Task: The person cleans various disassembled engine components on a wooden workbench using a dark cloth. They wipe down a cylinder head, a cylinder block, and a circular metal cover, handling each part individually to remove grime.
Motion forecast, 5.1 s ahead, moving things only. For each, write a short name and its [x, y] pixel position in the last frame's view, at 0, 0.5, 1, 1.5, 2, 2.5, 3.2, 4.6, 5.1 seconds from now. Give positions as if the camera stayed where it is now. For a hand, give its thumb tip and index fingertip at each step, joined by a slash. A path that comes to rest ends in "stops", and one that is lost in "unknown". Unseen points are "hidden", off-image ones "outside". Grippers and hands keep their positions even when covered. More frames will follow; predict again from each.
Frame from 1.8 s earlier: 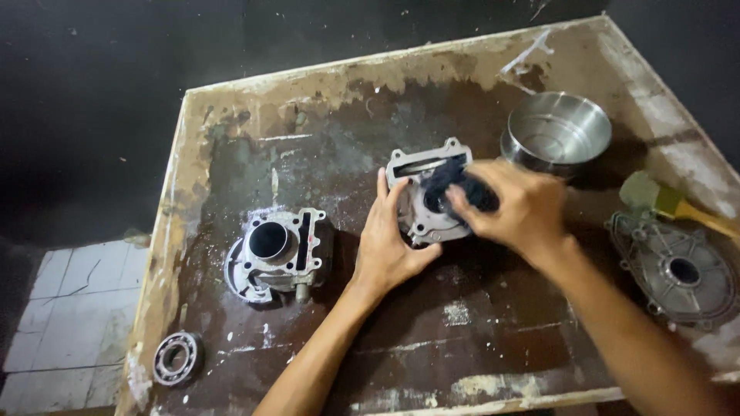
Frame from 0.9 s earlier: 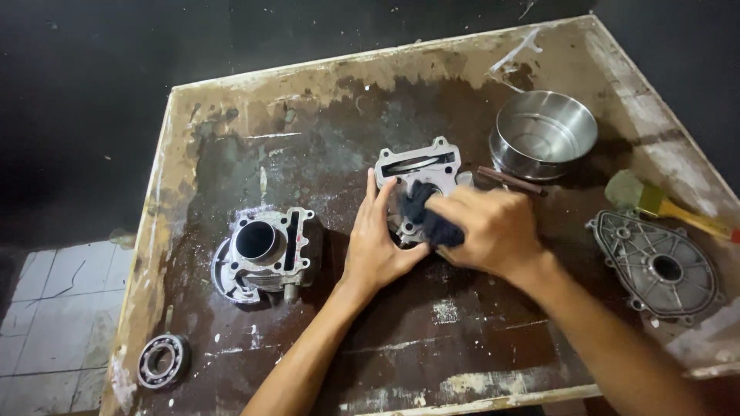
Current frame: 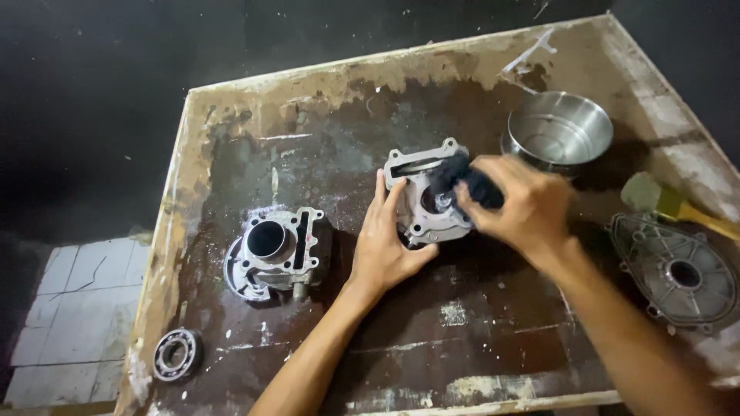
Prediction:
dark cloth: [467, 183] [437, 224] [474, 184] [441, 229] [463, 190] [452, 191] [426, 164] [458, 222] [470, 183]
left hand: [430, 248]/[395, 179] [430, 246]/[419, 195] [433, 247]/[420, 194] [432, 247]/[397, 177] [433, 246]/[396, 178] [434, 250]/[396, 181] [438, 248]/[382, 176] stops
right hand: [454, 215]/[460, 188] [439, 220]/[453, 192] [450, 204]/[460, 178] [443, 222]/[450, 196] [450, 217]/[456, 189] [442, 193]/[459, 171] [402, 192]/[424, 157] [443, 229]/[451, 199] [459, 204]/[468, 176]

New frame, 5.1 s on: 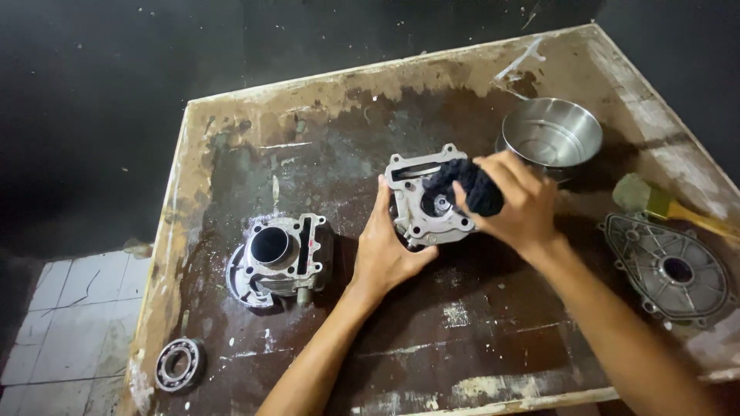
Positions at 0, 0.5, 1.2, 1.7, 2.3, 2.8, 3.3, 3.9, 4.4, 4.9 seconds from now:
dark cloth: [467, 186] [447, 232] [439, 229] [440, 219] [465, 198] [450, 226] [452, 199] [445, 226] [465, 198] [468, 222]
right hand: [457, 206]/[465, 179] [447, 225]/[456, 201] [442, 240]/[442, 203] [422, 233]/[429, 186] [453, 217]/[457, 195] [439, 226]/[442, 204] [437, 217]/[443, 191] [435, 247]/[439, 219] [461, 190]/[472, 180] [456, 227]/[461, 211]

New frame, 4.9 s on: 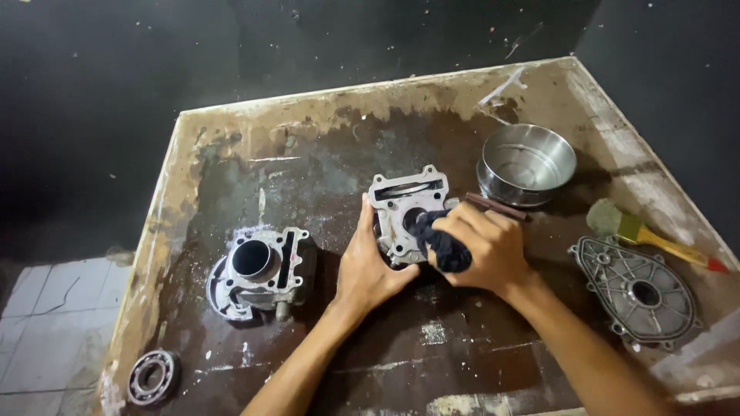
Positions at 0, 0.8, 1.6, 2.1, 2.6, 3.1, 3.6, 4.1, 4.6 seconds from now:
dark cloth: [444, 243] [442, 220] [426, 235] [420, 220] [441, 230] [460, 242] [438, 217] [445, 143] [454, 140]
metal cylinder head: [410, 217] [413, 217] [413, 222] [412, 219] [413, 219] [417, 224] [405, 239] [414, 207] [417, 196]
left hand: [414, 268]/[358, 199] [412, 266]/[362, 194] [414, 267]/[361, 196] [412, 267]/[362, 194] [407, 264]/[368, 200] [406, 260]/[381, 203] [390, 246]/[368, 202] [411, 261]/[368, 194] [404, 227]/[367, 183]
right hand: [433, 247]/[438, 232] [429, 228]/[436, 211] [413, 242]/[422, 225] [410, 226]/[426, 205] [428, 233]/[438, 221] [447, 236]/[458, 228] [426, 205]/[440, 194] [429, 144]/[441, 140] [441, 145]/[456, 150]

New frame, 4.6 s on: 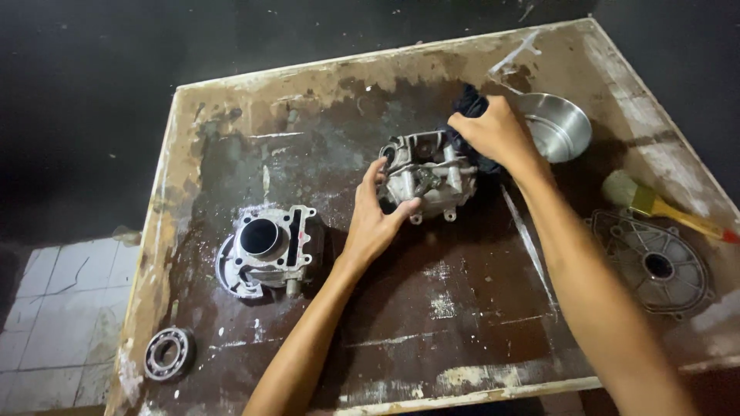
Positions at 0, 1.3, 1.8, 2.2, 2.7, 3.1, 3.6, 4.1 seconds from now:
dark cloth: [471, 118] [457, 229] [469, 200] [470, 223] [476, 202] [456, 205] [463, 194] [470, 207]
metal cylinder head: [430, 177] [422, 216] [422, 209] [424, 216] stops
left hand: [417, 209]/[379, 163] [429, 240]/[385, 191] [432, 240]/[386, 192] [427, 239]/[387, 189] [430, 243]/[391, 191] stops
right hand: [457, 122]/[472, 128] [447, 226]/[452, 208] [466, 189]/[475, 180] [461, 207]/[468, 197] [461, 200]/[467, 187] [442, 231]/[453, 193] [469, 209]/[466, 189] [471, 209]/[469, 185]

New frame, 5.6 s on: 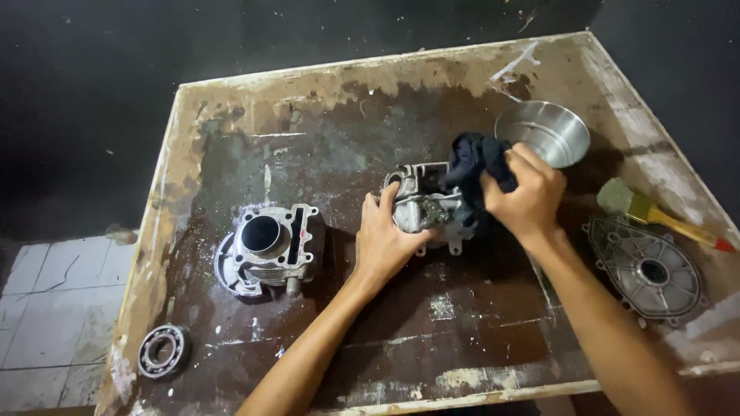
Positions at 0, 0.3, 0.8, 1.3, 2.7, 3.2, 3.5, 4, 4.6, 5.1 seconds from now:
dark cloth: [479, 169] [484, 185] [464, 212] [471, 181] [487, 216] [489, 209] [481, 214] [470, 226] [473, 224] [469, 216]
left hand: [433, 236]/[394, 185] [438, 236]/[397, 187] [438, 234]/[395, 190] [447, 228]/[393, 191] [434, 236]/[394, 192] [426, 238]/[394, 189] [425, 239]/[393, 189] [426, 237]/[393, 188] stops
right hand: [473, 188]/[492, 185] [482, 198]/[494, 192] [464, 220]/[480, 209] [478, 182]/[494, 180] [499, 211]/[499, 191] [489, 203]/[487, 184] [467, 254]/[476, 185] [477, 228]/[473, 204] [474, 214]/[479, 200] [452, 231]/[467, 204]

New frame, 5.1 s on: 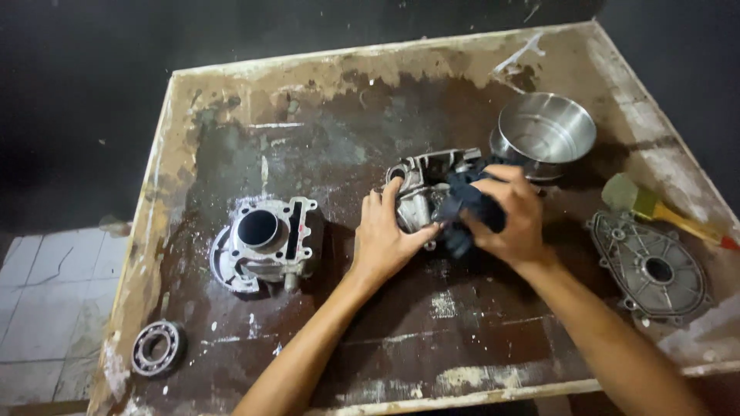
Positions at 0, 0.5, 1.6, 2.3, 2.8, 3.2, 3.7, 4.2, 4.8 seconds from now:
dark cloth: [471, 208] [477, 199] [482, 199] [493, 180] [468, 217] [484, 190] [488, 180] [489, 185] [468, 212]
metal cylinder head: [435, 198] [432, 197] [432, 200] [435, 195] [435, 187] [437, 183] [439, 175] [442, 181] [436, 202]
left hand: [431, 231]/[395, 178] [435, 230]/[395, 179] [437, 227]/[392, 181] [439, 228]/[394, 182] [439, 223]/[395, 182] [444, 228]/[396, 182] [436, 224]/[398, 177] [417, 205]/[401, 178] [441, 225]/[407, 160]
right hand: [453, 223]/[468, 195] [480, 194]/[488, 171] [466, 210]/[491, 170] [478, 189]/[491, 181] [455, 238]/[461, 223] [485, 184]/[493, 174] [483, 185]/[487, 165] [489, 169]/[485, 161] [464, 213]/[471, 196]

